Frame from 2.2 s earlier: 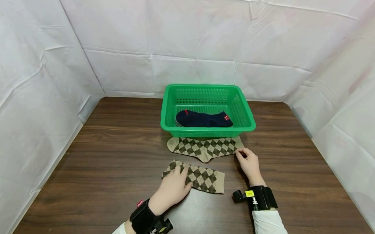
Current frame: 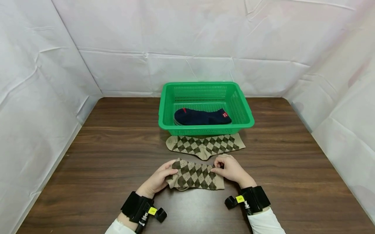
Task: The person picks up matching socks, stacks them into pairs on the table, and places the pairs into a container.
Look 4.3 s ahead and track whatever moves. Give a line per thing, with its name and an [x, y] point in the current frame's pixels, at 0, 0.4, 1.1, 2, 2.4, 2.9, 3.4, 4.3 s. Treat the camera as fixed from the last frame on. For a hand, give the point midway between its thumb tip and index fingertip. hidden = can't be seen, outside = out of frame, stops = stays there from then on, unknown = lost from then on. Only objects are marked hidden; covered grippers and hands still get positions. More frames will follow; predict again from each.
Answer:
beige and olive argyle sock: [193, 175] [193, 177] [191, 175] [199, 172] [202, 171] [204, 172] [206, 169] [207, 169]
left hand: [181, 170] [181, 172] [165, 165] [170, 168] [173, 164] [176, 162] [168, 159] [164, 157]
right hand: [214, 171] [214, 171] [215, 170] [224, 163] [228, 158] [234, 152] [238, 153] [241, 152]

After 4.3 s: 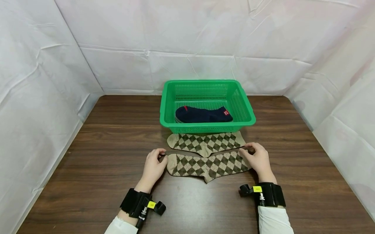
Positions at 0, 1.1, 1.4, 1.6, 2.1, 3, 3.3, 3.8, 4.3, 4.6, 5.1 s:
beige and olive argyle sock: [208, 166] [208, 166] [208, 166] [209, 165] [211, 167] [207, 150] [207, 146] [208, 143] stops
left hand: [165, 155] [169, 165] [167, 167] [167, 165] [171, 166] [165, 149] [166, 145] [167, 142] [167, 143] [170, 145] [167, 143]
right hand: [242, 150] [247, 160] [247, 158] [242, 153] [249, 157] [252, 144] [249, 140] [249, 136] [246, 136] [247, 137] [242, 140]

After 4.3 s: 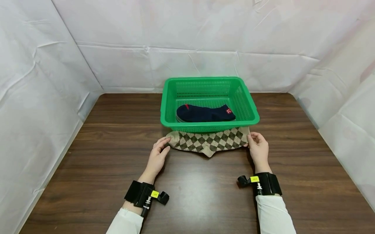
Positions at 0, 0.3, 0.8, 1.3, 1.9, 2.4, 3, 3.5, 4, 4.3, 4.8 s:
beige and olive argyle sock: [209, 142] [209, 142] [208, 142] [208, 143] [209, 153] stops
left hand: [169, 143] [171, 145] [168, 143] [174, 147] [169, 153] [173, 150] [172, 151] [171, 149] [167, 146] [168, 143] [171, 146]
right hand: [249, 135] [250, 136] [245, 139] [240, 140] [242, 144] [243, 140] [246, 144] [244, 142] stops

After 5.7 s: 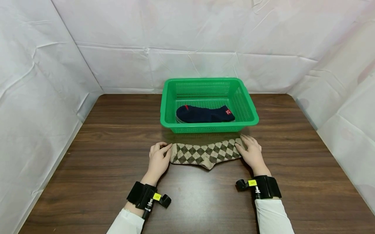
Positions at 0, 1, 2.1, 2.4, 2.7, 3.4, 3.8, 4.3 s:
beige and olive argyle sock: [207, 153] [207, 155] [206, 153] [205, 152] [205, 153] [205, 156] [208, 164] [207, 160]
beige and olive argyle sock: hidden hidden [206, 155] [205, 154] [205, 155] [205, 157] [208, 165] [207, 161]
left hand: [170, 147] [173, 152] [173, 148] [169, 146] [170, 147] [172, 150] [181, 159] [175, 154]
right hand: [239, 140] [240, 143] [237, 142] [238, 144] [237, 145] [237, 146] [237, 148] [244, 144]

